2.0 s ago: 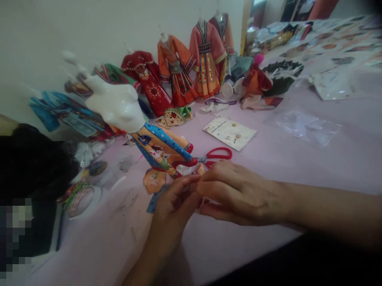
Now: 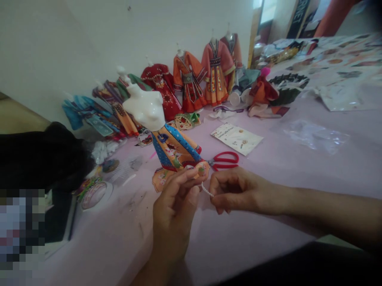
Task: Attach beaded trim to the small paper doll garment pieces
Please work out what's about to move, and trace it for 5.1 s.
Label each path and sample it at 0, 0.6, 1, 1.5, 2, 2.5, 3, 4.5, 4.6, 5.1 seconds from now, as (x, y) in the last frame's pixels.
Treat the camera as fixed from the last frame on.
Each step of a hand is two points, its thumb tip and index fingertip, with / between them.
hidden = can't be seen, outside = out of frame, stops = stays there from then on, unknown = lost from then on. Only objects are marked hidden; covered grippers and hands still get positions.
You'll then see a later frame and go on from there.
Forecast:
orange floral paper garment piece with red cuff: (201, 171) (205, 175) (198, 172) (204, 173) (204, 177) (212, 201) (214, 205) (218, 209) stops
thin white trim strip: (207, 191) (207, 196) (205, 191) (208, 193) (206, 194) (217, 170) (219, 170) (215, 166) (214, 165) (210, 174)
left hand: (198, 187)/(198, 172) (201, 184)/(197, 171) (195, 183)/(186, 170) (202, 189)/(197, 176) (195, 186)/(195, 175) (200, 186)/(190, 185) (205, 189)/(196, 185) (208, 189)/(208, 185) (210, 191)/(209, 187) (212, 191)/(211, 188)
right hand: (209, 208)/(218, 203) (211, 212)/(221, 208) (207, 178)/(213, 191) (207, 203)/(211, 196) (210, 198)/(218, 199) (221, 174)/(227, 179) (217, 162)/(222, 170) (215, 161)/(212, 165) (217, 158)/(211, 166) (218, 188)/(209, 173)

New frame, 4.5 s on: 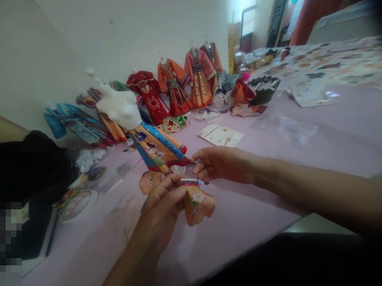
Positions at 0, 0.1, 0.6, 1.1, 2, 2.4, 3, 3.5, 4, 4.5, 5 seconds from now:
orange floral paper garment piece with red cuff: (198, 203) (199, 204) (200, 204) (193, 203) (196, 203) (198, 203) (200, 207) (199, 205) (204, 220) (204, 220) (201, 208)
thin white trim strip: (196, 163) (195, 162) (190, 170) (188, 162) (196, 176) (199, 180) (200, 182) (197, 177) (205, 187) (206, 188) (200, 179)
left hand: (187, 184)/(189, 181) (189, 186)/(190, 183) (192, 186)/(191, 184) (201, 191)/(198, 195) (200, 192)/(200, 180) (202, 192)/(198, 182) (200, 188)/(199, 183) (196, 187)/(197, 184) (204, 196)/(206, 192) (203, 197)/(204, 195) (199, 190)/(198, 189)
right hand: (196, 157)/(193, 162) (197, 155)/(192, 163) (196, 183)/(190, 170) (193, 166)/(191, 166) (203, 181)/(200, 180) (203, 180)/(208, 185) (203, 181)/(208, 186) (198, 177)/(210, 181) (201, 183)/(210, 189) (202, 186)/(209, 190) (200, 183)/(209, 184)

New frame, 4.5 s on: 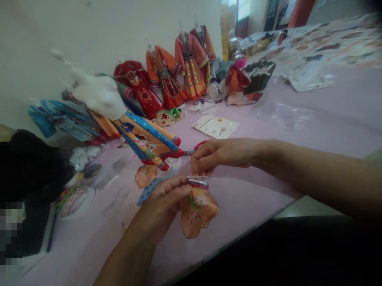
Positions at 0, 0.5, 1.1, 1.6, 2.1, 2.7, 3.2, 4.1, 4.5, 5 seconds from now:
orange floral paper garment piece with red cuff: (198, 209) (194, 198) (197, 192) (197, 194) (196, 195) (198, 194) (198, 194) stops
thin white trim strip: (198, 177) (190, 168) (187, 173) (189, 170) hidden hidden hidden hidden hidden hidden
left hand: (195, 186)/(197, 185) (192, 180)/(191, 180) (196, 182)/(198, 177) (190, 180)/(190, 182) stops
right hand: (194, 176)/(201, 179) (191, 172)/(200, 173) (190, 180)/(196, 179) (189, 170)/(199, 171) (187, 180)/(199, 180) (188, 180)/(199, 180) (190, 179)/(200, 180) (187, 179)/(200, 179) stops

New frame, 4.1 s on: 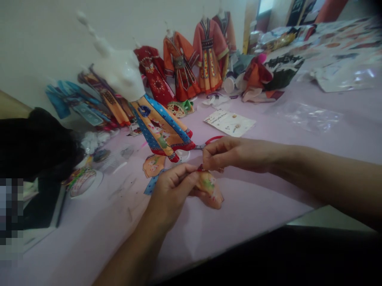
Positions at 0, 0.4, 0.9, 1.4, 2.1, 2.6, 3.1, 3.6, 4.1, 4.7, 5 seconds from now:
left hand: (204, 173)/(208, 175) (203, 173)/(206, 174) (203, 172)/(205, 174) (204, 173)/(205, 174) (203, 172)/(203, 178) (198, 169)/(200, 174) (201, 170)/(201, 176) (202, 172)/(203, 178) (202, 173)/(202, 182) stops

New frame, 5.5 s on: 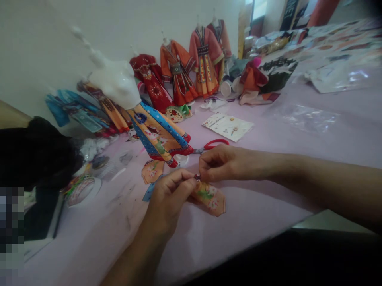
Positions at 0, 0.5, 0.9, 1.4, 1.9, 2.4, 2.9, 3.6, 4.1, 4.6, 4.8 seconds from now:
orange floral paper garment piece with red cuff: (209, 197) (210, 197) (206, 191) (203, 186) (204, 190) (201, 193) (200, 191) (203, 190) (199, 188) (204, 193) (203, 190)
left hand: (199, 180)/(198, 186) (197, 181)/(199, 183) (201, 179)/(198, 183) (195, 173)/(196, 179) (194, 173)/(195, 185) (195, 173)/(194, 185) (192, 172)/(193, 186) (198, 174)/(197, 181) (192, 170)/(196, 181) (202, 179)/(202, 184) (201, 177)/(201, 182)
right hand: (202, 182)/(208, 182) (201, 181)/(207, 182) (200, 177)/(207, 180) (203, 178)/(205, 177) (200, 183)/(205, 183) (198, 190)/(204, 189) (200, 180)/(204, 182) (202, 176)/(206, 180) (204, 179)/(208, 182) (205, 177)/(208, 180) (205, 169)/(203, 168)

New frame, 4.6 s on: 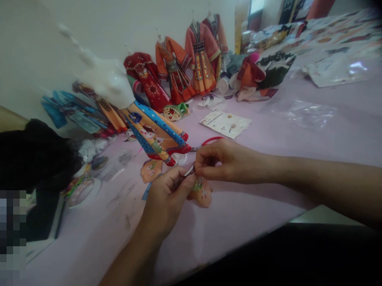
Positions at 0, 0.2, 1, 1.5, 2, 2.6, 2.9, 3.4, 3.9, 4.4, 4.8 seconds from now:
left hand: (199, 177)/(199, 182) (198, 175)/(198, 180) (205, 175)/(203, 173) (204, 179)/(202, 181) (203, 178)/(200, 185) (202, 177)/(199, 184) (200, 174)/(195, 185) (203, 179)/(202, 180) (203, 179)/(201, 183) (201, 179)/(195, 187) (202, 180)/(196, 187)
right hand: (202, 174)/(205, 178) (202, 167)/(200, 166) (202, 170)/(203, 174) (200, 173)/(204, 177) (201, 173)/(203, 177) (200, 174)/(203, 178) (200, 165)/(204, 170) (200, 177)/(204, 179) (201, 177)/(204, 179) (199, 165)/(200, 166) (203, 179)/(201, 179)

